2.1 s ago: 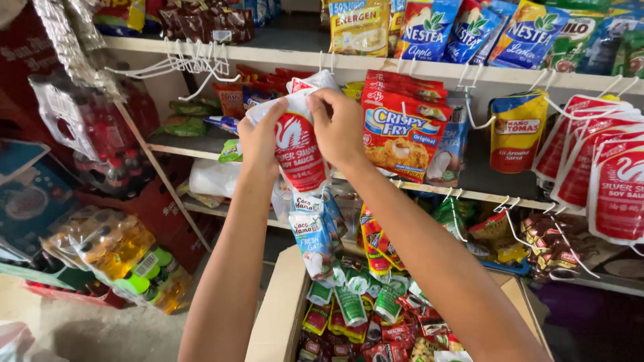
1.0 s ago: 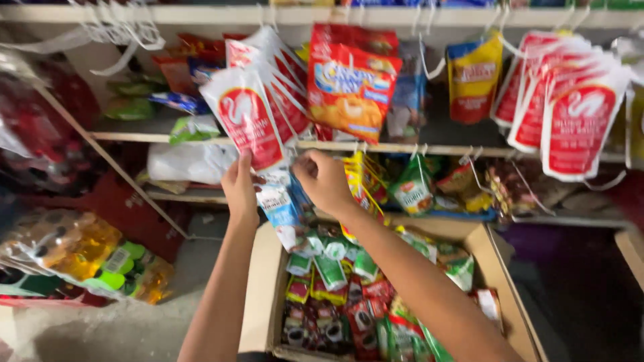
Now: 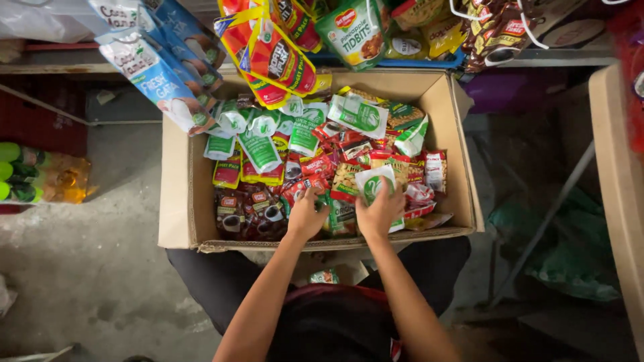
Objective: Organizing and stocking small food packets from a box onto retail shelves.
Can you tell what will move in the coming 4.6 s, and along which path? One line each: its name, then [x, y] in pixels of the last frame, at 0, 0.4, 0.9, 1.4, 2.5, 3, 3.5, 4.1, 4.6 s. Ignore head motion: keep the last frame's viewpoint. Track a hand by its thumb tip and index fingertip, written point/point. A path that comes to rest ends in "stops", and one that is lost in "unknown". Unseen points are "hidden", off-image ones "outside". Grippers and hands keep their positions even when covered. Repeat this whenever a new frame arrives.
red and tan Jolly mushroom packet: [347, 181] [351, 182] [345, 199] [355, 212] [502, 17] [497, 24] outside outside outside
red and tan Jolly mushroom packet: [396, 168] [396, 168] [396, 168] [396, 168] [396, 168] [396, 168] [396, 168] [391, 156] [387, 147]
left hand: [328, 208]/[319, 190] [338, 215]/[331, 201] [326, 197]/[332, 199] [344, 203]/[344, 193] [449, 9]/[434, 5] [443, 14]/[433, 11] [429, 9]/[385, 14] [410, 43]/[405, 46] [347, 175]/[344, 164]
right hand: [357, 196]/[376, 176] [348, 205]/[355, 179] [335, 224]/[332, 217] [361, 194]/[371, 183] outside [481, 12]/[478, 0] outside [427, 41]/[442, 19] [382, 150]/[403, 138]

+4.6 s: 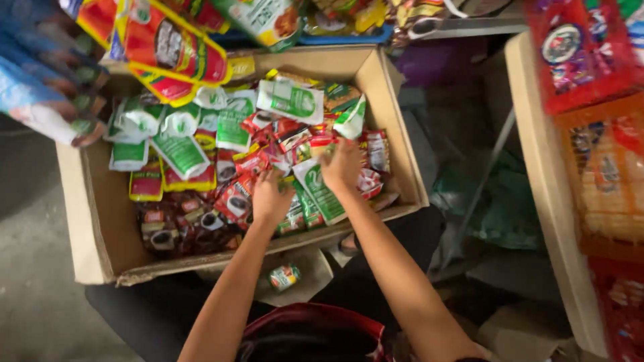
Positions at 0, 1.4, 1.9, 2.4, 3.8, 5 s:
red and tan Jolly mushroom packet: [324, 149] [397, 54] [396, 42] [394, 41] [363, 23] outside
left hand: [287, 185]/[282, 173] [383, 13]/[380, 23] outside/[381, 11] [384, 1]/[379, 15] outside/[345, 3] [352, 169]/[355, 152]
right hand: [321, 153]/[339, 137] [429, 17]/[421, 25] outside/[418, 9] outside outside [361, 154]/[367, 144]

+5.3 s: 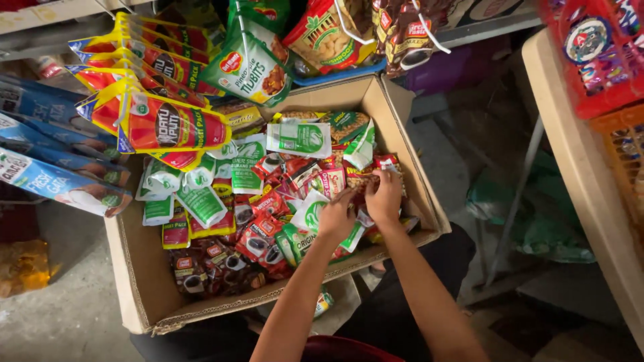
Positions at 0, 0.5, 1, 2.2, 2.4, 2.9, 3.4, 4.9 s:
green and white Silver Swan vinegar pouch: [316, 214] [306, 225] [315, 240] [207, 316] stops
red and yellow Datu Puti pouch: [173, 125] [173, 125] [173, 125] [141, 109] [140, 120] [201, 200] [253, 226] [216, 278]
red and yellow Datu Puti pouch: hidden hidden hidden hidden hidden [132, 126] [132, 126] outside
left hand: [351, 211]/[352, 191] [345, 219]/[347, 208] [319, 227]/[316, 212] [157, 131]/[161, 135] [133, 132]/[123, 114] [159, 190]/[166, 181] [248, 251]/[231, 221] [118, 179]/[122, 163]
right hand: [371, 180]/[375, 171] [369, 182]/[394, 160] [348, 196]/[350, 184] [160, 116]/[162, 72] [163, 111]/[166, 90] [205, 195]/[206, 189] [261, 234]/[250, 220] [166, 162]/[169, 154]

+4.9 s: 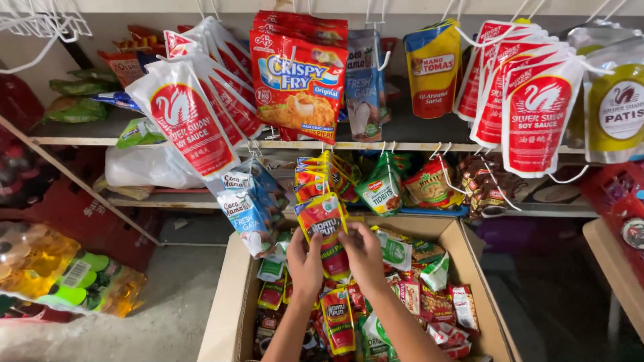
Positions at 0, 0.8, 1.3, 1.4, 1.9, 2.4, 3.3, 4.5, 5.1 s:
red and yellow Datu Puti pouch: [338, 320] [324, 284] [316, 325] stops
red and yellow Datu Puti pouch: [327, 234] [343, 282] [340, 317] stops
red and yellow Datu Puti pouch: [313, 185] [313, 185] [313, 185] [313, 185] [310, 203] [306, 225] [329, 283] [315, 297] [315, 297]
red and yellow Datu Puti pouch: hidden hidden hidden hidden hidden [302, 190] [302, 190] [302, 182] [291, 213]
left hand: [317, 233]/[320, 226] [345, 314]/[340, 293] [340, 315]/[340, 299] [330, 278]/[323, 266] [311, 199]/[306, 195] [310, 216]/[311, 225] [331, 311]/[330, 291] [313, 192]/[292, 180] [307, 215]/[290, 195]
right hand: [340, 233]/[340, 229] [351, 317]/[355, 296] [346, 297]/[352, 286] [339, 274]/[345, 263] [326, 192]/[333, 187] [333, 207]/[332, 205] [339, 312]/[339, 289] [323, 192]/[328, 181] [326, 195]/[324, 195]

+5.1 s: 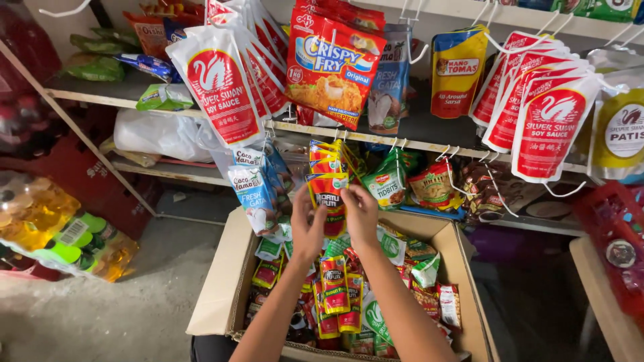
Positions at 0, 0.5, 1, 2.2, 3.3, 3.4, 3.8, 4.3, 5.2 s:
red and yellow Datu Puti pouch: [330, 201] [352, 243] [353, 266] stops
red and yellow Datu Puti pouch: [325, 161] [325, 161] [325, 161] [333, 165] [327, 226] [329, 234] [327, 254] stops
left hand: [324, 207]/[309, 186] [350, 269]/[333, 239] [349, 298]/[347, 269] [327, 193]/[316, 180] [326, 242]/[319, 228] [329, 250]/[319, 235] [330, 289]/[320, 259] [326, 291]/[318, 265] [322, 170]/[308, 156]
right hand: [343, 190]/[341, 190] [360, 247]/[367, 233] [355, 284]/[356, 264] [339, 189]/[348, 171] [342, 214]/[343, 215] [341, 229]/[345, 221] [331, 277]/[327, 261] [325, 281]/[324, 265] [336, 172]/[343, 161]

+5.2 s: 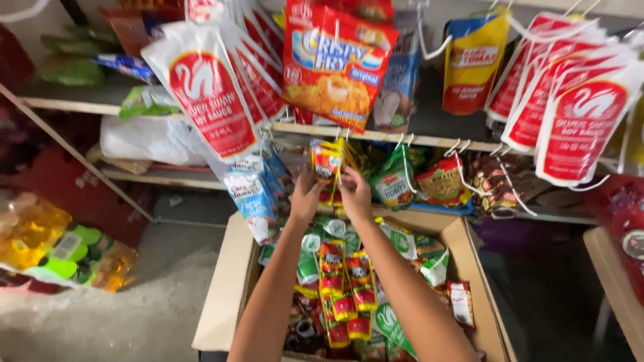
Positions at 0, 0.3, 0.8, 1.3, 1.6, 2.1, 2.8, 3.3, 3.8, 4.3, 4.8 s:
red and yellow Datu Puti pouch: [326, 171] [329, 186] [329, 244] [355, 269] [350, 271] [354, 269] [349, 286] [349, 286] [349, 286] hidden hidden
red and yellow Datu Puti pouch: hidden hidden [326, 178] [326, 178] [326, 178] [326, 178] [332, 177] [325, 209] [336, 243] [333, 249] [333, 249]
left hand: [323, 180]/[307, 163] [324, 199]/[319, 185] [322, 241]/[325, 233] [348, 281]/[339, 255] [345, 298]/[340, 267] [344, 292]/[339, 269] [333, 195]/[317, 177] [326, 216]/[305, 190] [325, 261]/[310, 231] [330, 271]/[330, 248] [333, 271]/[330, 248]
right hand: [338, 180]/[345, 168] [331, 184]/[334, 181] [344, 216]/[344, 210] [351, 280]/[361, 248] [346, 294]/[346, 270] [347, 295]/[346, 273] [339, 190]/[357, 167] [339, 202]/[339, 200] [350, 233]/[353, 229] [338, 265]/[337, 249] [340, 264]/[337, 244]

